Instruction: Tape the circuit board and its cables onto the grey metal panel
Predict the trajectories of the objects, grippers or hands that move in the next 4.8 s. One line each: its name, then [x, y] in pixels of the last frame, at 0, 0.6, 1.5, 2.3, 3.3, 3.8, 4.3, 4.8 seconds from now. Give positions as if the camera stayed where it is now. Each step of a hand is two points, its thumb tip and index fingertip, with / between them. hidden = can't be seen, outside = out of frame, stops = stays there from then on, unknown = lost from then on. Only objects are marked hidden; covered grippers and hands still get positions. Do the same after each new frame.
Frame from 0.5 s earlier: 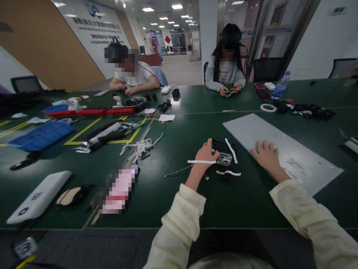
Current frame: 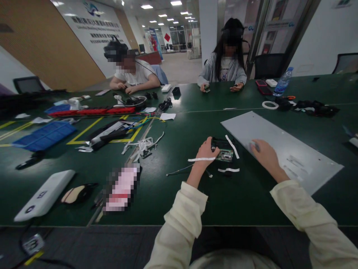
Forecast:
grey metal panel: [277, 146] [276, 147] [276, 145] [257, 154] [230, 165] [232, 165] [229, 164] [229, 164]
circuit board in black bracket with cables: [224, 153] [223, 153] [224, 154] [222, 146] [231, 157] [226, 157] stops
white tape strip: [201, 159] [202, 160] [202, 160] [190, 154] [210, 163] [170, 165] [164, 181] [162, 202]
white tape strip: [229, 170] [226, 170] [273, 139] [252, 146] [280, 144] [275, 141] [269, 137] [255, 136]
left hand: [217, 148]/[213, 139] [215, 148]/[211, 139] [216, 148]/[211, 139] [211, 140]/[207, 134] [225, 153]/[218, 148] [190, 150]/[185, 145] [189, 164]/[182, 152] [187, 182]/[186, 167]
right hand: [252, 146]/[252, 143] [234, 167]/[239, 173] [278, 145]/[278, 145] [257, 152]/[255, 148] [282, 150]/[277, 147] [277, 145]/[273, 144] [271, 140]/[270, 143] [257, 141]/[252, 142]

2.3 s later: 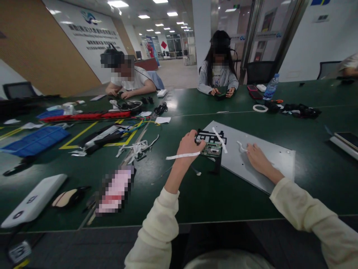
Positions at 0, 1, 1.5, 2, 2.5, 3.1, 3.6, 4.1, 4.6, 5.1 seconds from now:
grey metal panel: [248, 155] [223, 166] [224, 165] [221, 164] stops
circuit board in black bracket with cables: [211, 146] [222, 158] [218, 158] [218, 158] [218, 158] [218, 158] [220, 158] [221, 159] [221, 156] [219, 156]
white tape strip: [183, 155] [203, 164] [164, 167] [157, 183] [155, 203] [186, 179] [199, 172] [200, 172] [210, 157] [210, 160]
white tape strip: [241, 146] [265, 143] [260, 140] [256, 137] [241, 135] [253, 140] [252, 141] [253, 138] [252, 138] [245, 138]
left hand: [202, 141]/[199, 136] [216, 154]/[210, 150] [183, 152]/[179, 148] [182, 165]/[176, 154] [180, 183]/[179, 169] [209, 167]/[207, 150] [220, 166]/[219, 153] [220, 166]/[219, 154] [225, 152]/[226, 144] [222, 151]/[223, 149]
right hand: [248, 153]/[246, 149] [269, 149]/[265, 147] [265, 145]/[262, 145] [260, 141]/[259, 143] [246, 142]/[242, 143] [254, 143]/[252, 145] [255, 145]/[252, 146] [255, 145]/[252, 145] [254, 145]/[252, 145] [247, 147]/[245, 147]

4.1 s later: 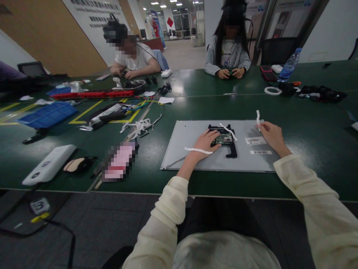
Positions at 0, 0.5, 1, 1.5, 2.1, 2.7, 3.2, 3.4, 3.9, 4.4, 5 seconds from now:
white tape strip: [199, 150] [209, 136] [210, 140] [210, 140] [210, 140] [210, 139] [210, 139] [211, 139] [211, 141] [214, 150] [212, 155]
white tape strip: [258, 118] [257, 117] [250, 117] [238, 119] [238, 119] [232, 123] [234, 125] [235, 128] [237, 137] [238, 142] [235, 146]
left hand: [220, 145]/[220, 134] [226, 131]/[228, 124] [223, 131]/[224, 129] [223, 131]/[224, 129] [222, 131]/[224, 129] [222, 132]/[224, 128] [222, 131]/[221, 126] [221, 131]/[221, 127] [235, 128]/[231, 137] [233, 140]/[234, 140] [230, 145]/[229, 141]
right hand: [260, 126]/[257, 127] [259, 126]/[256, 127] [251, 127]/[248, 128] [243, 129]/[239, 131] [243, 128]/[240, 130] [238, 130]/[237, 134] [240, 132]/[239, 136] [241, 131]/[242, 136] [242, 136]/[243, 143] [241, 141]/[244, 148] [238, 144]/[243, 149]

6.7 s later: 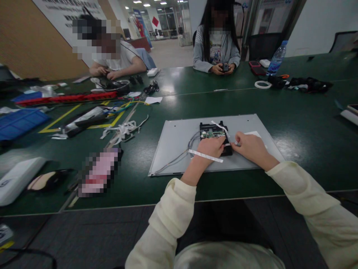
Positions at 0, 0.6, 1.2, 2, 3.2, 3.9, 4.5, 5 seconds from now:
white tape strip: [205, 156] [199, 156] [195, 160] [190, 134] [187, 144] [186, 143] [188, 147] [189, 148]
left hand: [222, 145]/[221, 143] [216, 148]/[214, 145] [218, 148]/[214, 147] [191, 157]/[191, 147] [188, 156]/[190, 145] [188, 157]/[193, 148] [189, 148]/[188, 143] [194, 131]/[190, 123]
right hand: [232, 144]/[238, 142] [241, 142]/[244, 140] [216, 166]/[207, 165] [200, 139]/[199, 138] [198, 150]/[195, 149] [196, 155]/[194, 153] [196, 167]/[195, 162] [191, 162]/[194, 160]

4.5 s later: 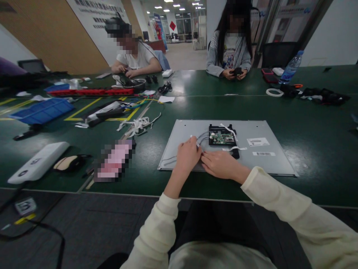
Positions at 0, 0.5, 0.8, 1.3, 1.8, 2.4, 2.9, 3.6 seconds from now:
grey metal panel: [224, 145] [224, 145] [224, 145] [224, 145] [222, 144] [237, 136] [255, 136] [294, 132]
left hand: [198, 146]/[198, 142] [205, 131]/[201, 123] [211, 127]/[212, 122] [209, 124]/[210, 117] [195, 120]/[194, 113] [195, 121]/[196, 115] [201, 125]/[202, 120] [205, 130]/[206, 128]
right hand: [203, 165]/[202, 160] [199, 159]/[202, 158] [197, 161]/[200, 161] [192, 169]/[194, 169] [198, 172]/[189, 166] [205, 146]/[205, 132] [218, 134]/[221, 122] [254, 117]/[261, 113]

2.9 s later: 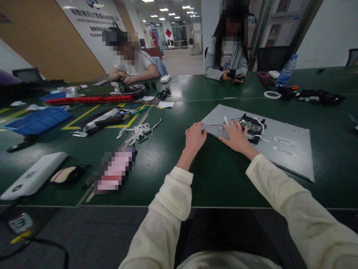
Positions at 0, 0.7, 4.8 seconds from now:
grey metal panel: [259, 138] [295, 133] [304, 126]
circuit board in black bracket with cables: [252, 128] [252, 128] [306, 106]
left hand: [204, 130]/[204, 125] [208, 134]/[209, 132] [209, 137]/[209, 137]
right hand: [221, 138]/[223, 126] [255, 119]/[262, 115] [315, 115]/[313, 118]

